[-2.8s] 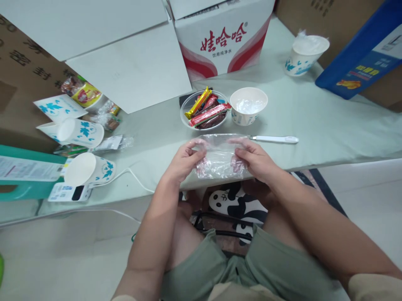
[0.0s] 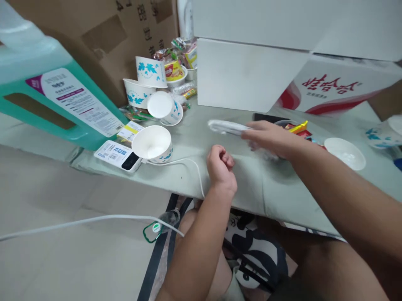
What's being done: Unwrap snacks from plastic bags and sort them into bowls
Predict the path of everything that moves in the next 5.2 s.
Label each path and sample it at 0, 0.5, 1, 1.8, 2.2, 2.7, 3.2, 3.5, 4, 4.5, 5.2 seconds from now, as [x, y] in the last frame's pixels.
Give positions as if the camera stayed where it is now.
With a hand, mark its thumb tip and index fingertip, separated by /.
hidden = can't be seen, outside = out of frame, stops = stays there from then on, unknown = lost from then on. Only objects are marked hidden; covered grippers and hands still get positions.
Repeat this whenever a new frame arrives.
clear plastic snack wrapping: [242, 134] [303, 198] [305, 194] [303, 182] [307, 184] [293, 182] [300, 187] [299, 185] [289, 178] [295, 204] [292, 210]
white snack packets: [229, 128] [306, 187] [316, 196] [314, 184] [317, 185] [300, 184] [309, 189] [309, 188] [303, 183] [304, 185] [300, 186]
white utility knife: [355, 198] [355, 198] [355, 198] [359, 198] [353, 197] [380, 212] outside stops
left hand: [222, 146]/[219, 155] [316, 174]/[288, 154] [314, 184]/[306, 182] [315, 188]/[307, 179] [320, 193]/[308, 186] [298, 187]/[294, 177] [294, 181]/[292, 177] [273, 172]/[272, 176] [281, 167]/[274, 157] [291, 200]/[283, 197] [295, 166]/[281, 174]
right hand: [240, 140]/[244, 144] [326, 190]/[303, 184] [319, 214]/[315, 213] [360, 199]/[351, 196] [335, 195]/[325, 188] [365, 212]/[354, 208] [325, 209]/[320, 187] [341, 207]/[329, 204] [325, 193]/[318, 182] [327, 214]/[310, 209] [303, 202]/[293, 186]

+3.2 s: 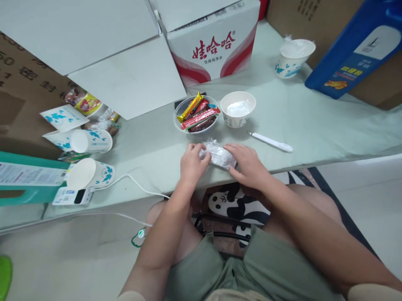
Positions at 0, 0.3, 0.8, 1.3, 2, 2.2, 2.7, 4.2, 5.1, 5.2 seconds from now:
clear plastic snack wrapping: [218, 155] [217, 154] [208, 151] [211, 172] [216, 177] [213, 178] [211, 174] [214, 172] [215, 165] [216, 161]
white snack packets: [218, 155] [219, 154] [213, 152] [215, 153] [213, 156] [214, 161] [260, 135] [195, 116] stops
left hand: [207, 153]/[206, 151] [187, 155]/[187, 158] [189, 148]/[187, 141] [189, 175]/[188, 174] [192, 144]/[191, 154] [193, 142]/[192, 152] [187, 150]/[184, 157] [183, 148]/[180, 150] [180, 144]/[177, 142] [178, 144]/[175, 140]
right hand: [231, 165]/[222, 149] [247, 156]/[240, 159] [233, 151]/[227, 144] [233, 169]/[229, 169] [221, 167]/[209, 157] [220, 168]/[207, 153] [257, 130]/[254, 125] [240, 154]/[244, 138] [243, 146]/[249, 149] [247, 140]/[254, 143]

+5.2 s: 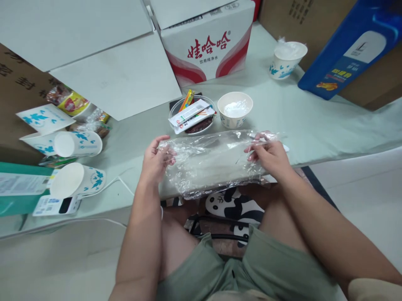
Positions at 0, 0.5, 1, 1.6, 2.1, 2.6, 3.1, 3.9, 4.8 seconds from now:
clear plastic snack wrapping: [215, 162] [216, 160] [215, 170] [214, 174] [209, 174] [213, 171] [214, 175] [221, 174] [222, 159]
left hand: [175, 146]/[171, 142] [170, 152]/[167, 152] [184, 146]/[181, 154] [187, 171]/[192, 146] [167, 147]/[168, 134] [212, 161]/[207, 159] [214, 158]/[208, 155] [203, 159]/[201, 155] [215, 171]/[213, 153]
right hand: [246, 141]/[252, 143] [259, 147]/[262, 151] [250, 149]/[253, 158] [227, 159]/[223, 141] [208, 172]/[219, 168] [216, 160]/[220, 157] [225, 152]/[223, 149] [238, 144]/[230, 143] [227, 157]/[230, 144]

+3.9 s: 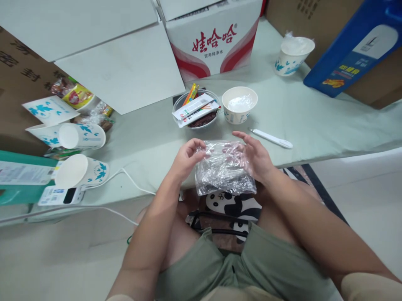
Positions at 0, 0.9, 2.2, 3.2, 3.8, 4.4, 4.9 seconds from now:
clear plastic snack wrapping: [224, 167] [225, 152] [218, 175] [228, 128] [235, 132] [241, 99] [244, 104]
left hand: [206, 151]/[204, 148] [218, 164]/[216, 145] [209, 175]/[210, 170] [237, 134]/[230, 131] [232, 125]/[230, 124] [234, 94]/[240, 94] [248, 92]/[247, 91]
right hand: [242, 137]/[233, 136] [230, 150]/[233, 137] [223, 174]/[215, 169] [234, 131]/[236, 135] [246, 130]/[242, 127] [250, 122]/[248, 118] [244, 126]/[242, 122]

